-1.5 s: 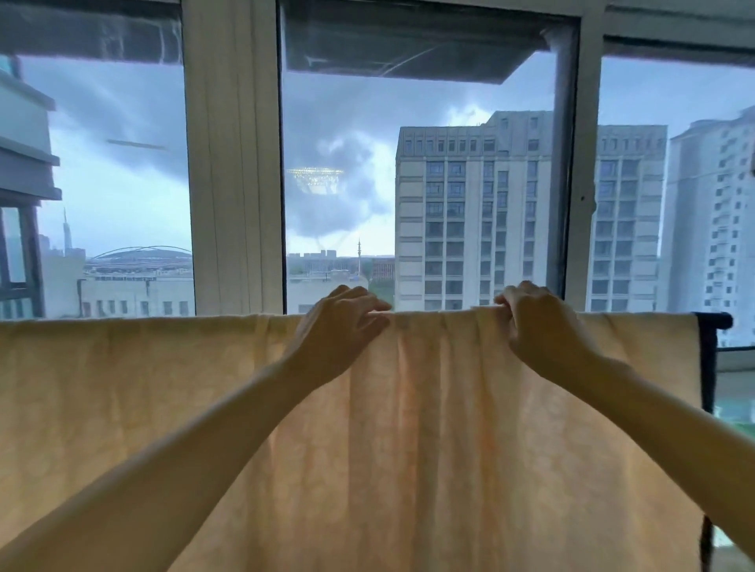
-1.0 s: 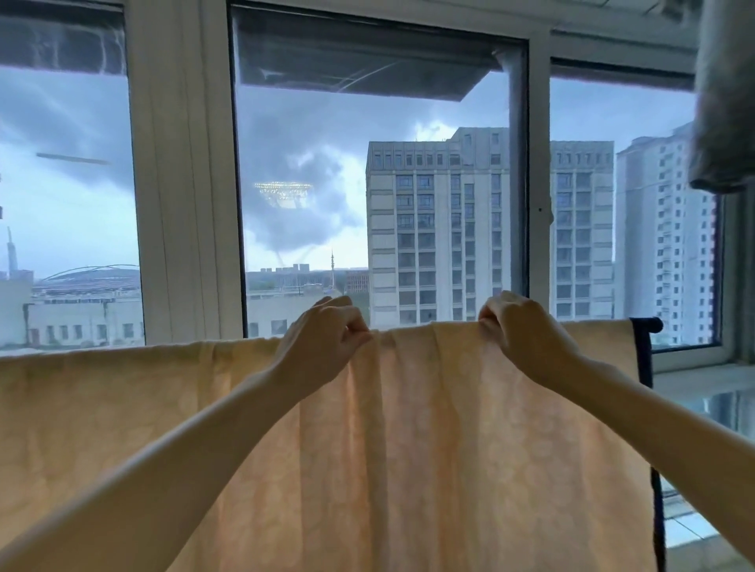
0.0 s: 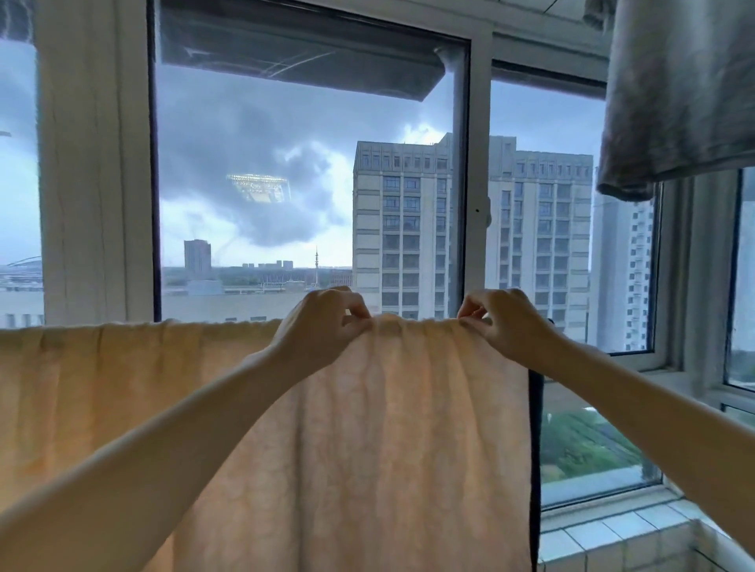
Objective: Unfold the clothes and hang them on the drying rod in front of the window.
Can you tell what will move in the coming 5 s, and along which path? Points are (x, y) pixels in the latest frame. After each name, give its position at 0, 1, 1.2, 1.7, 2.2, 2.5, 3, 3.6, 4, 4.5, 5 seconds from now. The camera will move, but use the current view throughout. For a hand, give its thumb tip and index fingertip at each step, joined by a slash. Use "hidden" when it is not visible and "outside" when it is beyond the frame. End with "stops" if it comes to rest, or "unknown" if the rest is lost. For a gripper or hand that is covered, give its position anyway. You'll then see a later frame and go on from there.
peach leaf-patterned sheet with dark trim: (301, 448) (341, 449) (331, 444) (264, 447) (188, 464) (155, 465) (159, 480) (174, 480) (147, 478) (141, 464) (7, 486)
left hand: (373, 318)/(369, 323) (356, 309)/(353, 314) (363, 312)/(358, 312) (265, 326)/(267, 322) (200, 323)/(203, 322) (144, 326)/(154, 322) (149, 326)/(159, 320) (225, 308)/(233, 315) (122, 334)/(129, 325) (153, 330)/(159, 323) outside/(10, 327)
right hand: (460, 322)/(458, 318) (510, 323)/(497, 322) (465, 320)/(451, 310) (342, 317)/(344, 318) (334, 311)/(327, 304) (227, 323)/(234, 318) (281, 301)/(281, 304) (274, 303)/(264, 300) (215, 315)/(215, 316) (236, 312)/(227, 303) (102, 318)/(110, 325)

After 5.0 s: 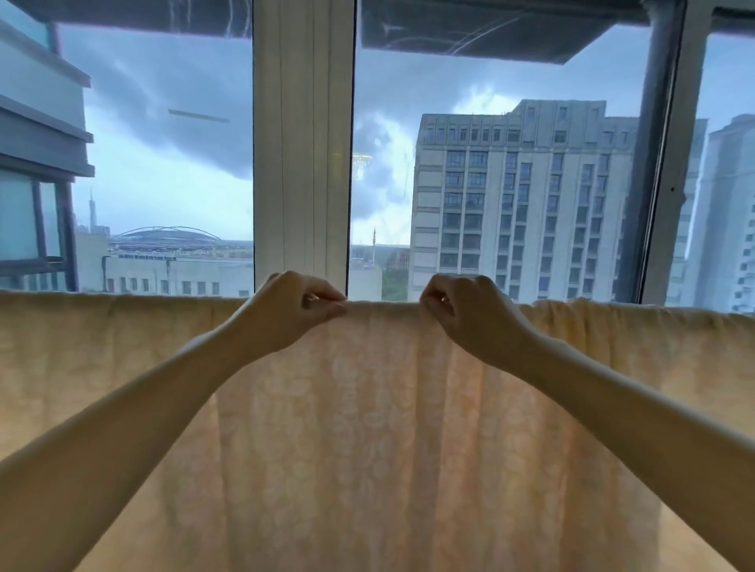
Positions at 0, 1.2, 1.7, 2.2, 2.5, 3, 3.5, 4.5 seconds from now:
peach leaf-patterned sheet with dark trim: (377, 436) (302, 447) (270, 446) (253, 439) (235, 427) (177, 426) (118, 421) (69, 441)
left hand: (348, 306)/(349, 298) (291, 303)/(289, 304) (254, 306)/(257, 296) (255, 295)/(257, 296) (264, 294)/(265, 296) (171, 300)/(176, 296) (108, 290)/(106, 295) (77, 302)/(91, 295)
right hand: (426, 295)/(424, 301) (348, 292)/(352, 301) (304, 306)/(305, 285) (324, 293)/(323, 284) (318, 296)/(325, 302) (274, 291)/(273, 290) (236, 289)/(243, 300) (168, 319)/(172, 319)

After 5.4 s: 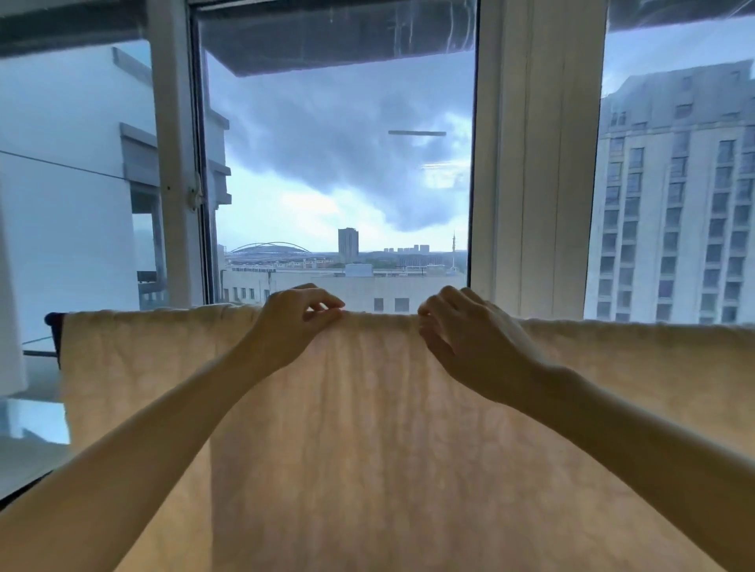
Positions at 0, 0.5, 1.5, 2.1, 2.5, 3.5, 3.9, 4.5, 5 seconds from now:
peach leaf-patterned sheet with dark trim: (395, 446) (313, 438) (307, 435) (312, 427) (270, 427) (191, 423) (190, 425) (145, 419) (101, 422)
left hand: (338, 311)/(344, 305) (297, 306)/(299, 306) (267, 307)/(274, 305) (290, 308)/(294, 306) (217, 309)/(226, 297) (89, 328)/(71, 308) (81, 335)/(65, 334) (12, 286)/(23, 286) outside
right hand: (420, 322)/(423, 316) (329, 310)/(338, 311) (338, 310)/(339, 309) (342, 310)/(337, 309) (258, 310)/(270, 308) (182, 309)/(195, 310) (177, 303)/(178, 308) (134, 306)/(133, 310) (89, 305)/(93, 310)

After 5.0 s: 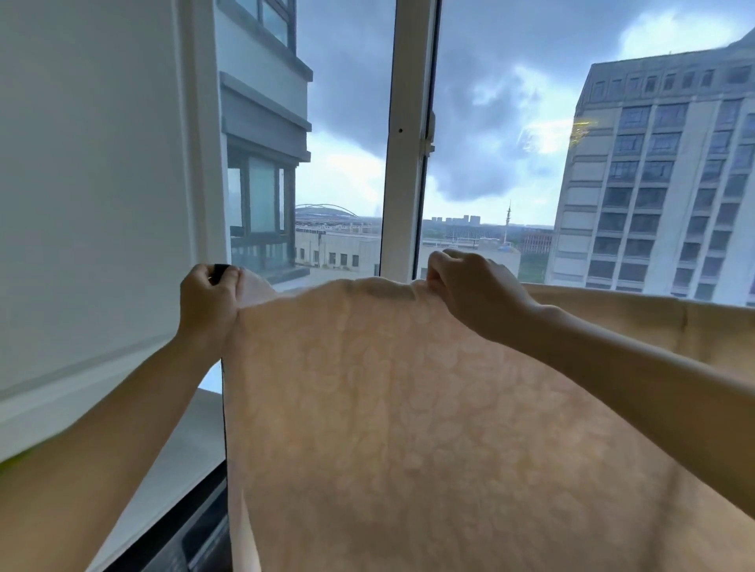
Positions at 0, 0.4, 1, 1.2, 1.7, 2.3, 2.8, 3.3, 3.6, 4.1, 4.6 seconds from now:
peach leaf-patterned sheet with dark trim: (460, 430) (429, 435) (462, 445) (489, 443) (477, 450) (533, 504) (557, 519) outside (670, 559) (658, 504) (650, 481)
left hand: (234, 264)/(232, 268) (237, 316)/(228, 318) (287, 371)/(278, 383) (354, 330)/(349, 335) (331, 301)/(321, 309) (378, 306)/(379, 291) (379, 313)/(381, 296) (535, 311)/(504, 301) (526, 305)/(494, 310) (524, 307)/(501, 298) (485, 299)/(462, 296)
right hand: (429, 276)/(440, 283) (397, 265)/(398, 269) (380, 281)/(379, 285) (398, 284)/(394, 289) (411, 298)/(407, 295) (497, 308)/(494, 295) (501, 338)/(492, 331) (620, 495)/(561, 464) (605, 470)/(584, 454) (641, 318)/(625, 304) (659, 344)/(643, 327)

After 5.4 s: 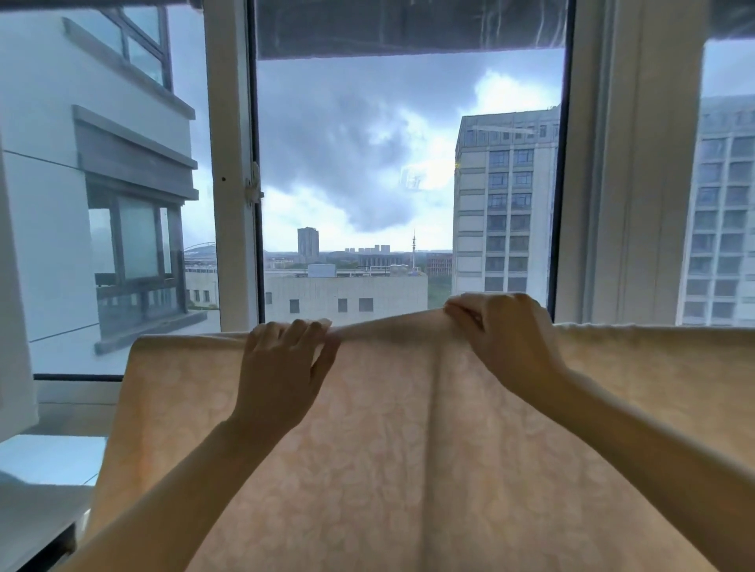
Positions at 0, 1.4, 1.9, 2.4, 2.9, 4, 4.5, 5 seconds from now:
peach leaf-patterned sheet with dark trim: (419, 451) (491, 450) (509, 425) (526, 420) (594, 441) (682, 461) (701, 462) (715, 466)
left hand: (334, 335)/(320, 330) (431, 340)/(406, 317) (500, 354)/(470, 332) (512, 351)/(493, 325) (588, 350)/(556, 327) (620, 345)/(568, 328) (699, 358)/(640, 329) (699, 359)/(644, 330)
right hand: (447, 301)/(452, 315) (556, 301)/(551, 305) (555, 316)/(554, 321) (589, 331)/(590, 328) (629, 315)/(631, 312) (750, 311)/(744, 317) outside outside

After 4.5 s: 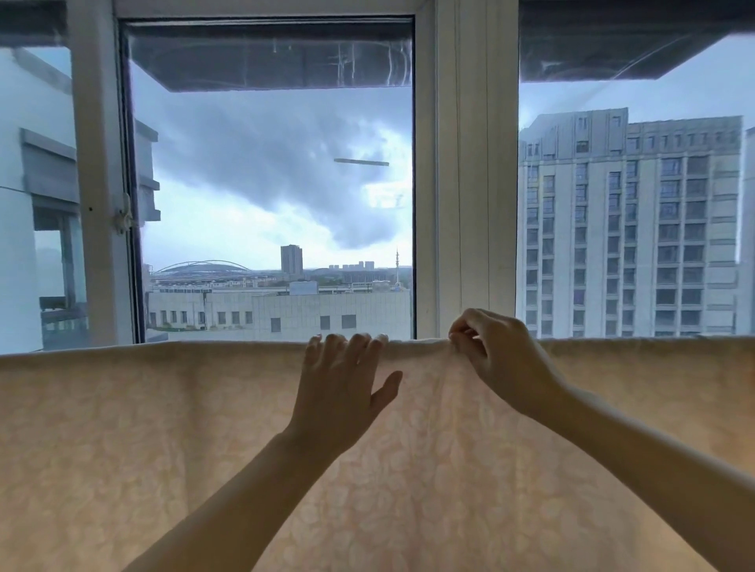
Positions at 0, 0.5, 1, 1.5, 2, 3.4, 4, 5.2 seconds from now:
peach leaf-patterned sheet with dark trim: (383, 460) (397, 464) (422, 459) (454, 461) (477, 463) (595, 487) (598, 485) (652, 476)
left hand: (396, 369)/(375, 345) (398, 370)/(377, 345) (418, 367)/(398, 344) (485, 369)/(467, 339) (468, 358)/(448, 341) (583, 371)/(534, 349) (571, 369)/(531, 345) (639, 371)/(596, 339)
right hand: (454, 335)/(451, 338) (479, 337)/(479, 339) (523, 324)/(525, 334) (522, 333)/(524, 340) (528, 338)/(521, 348) (649, 334)/(641, 332) (688, 312)/(686, 324) (740, 311)/(738, 321)

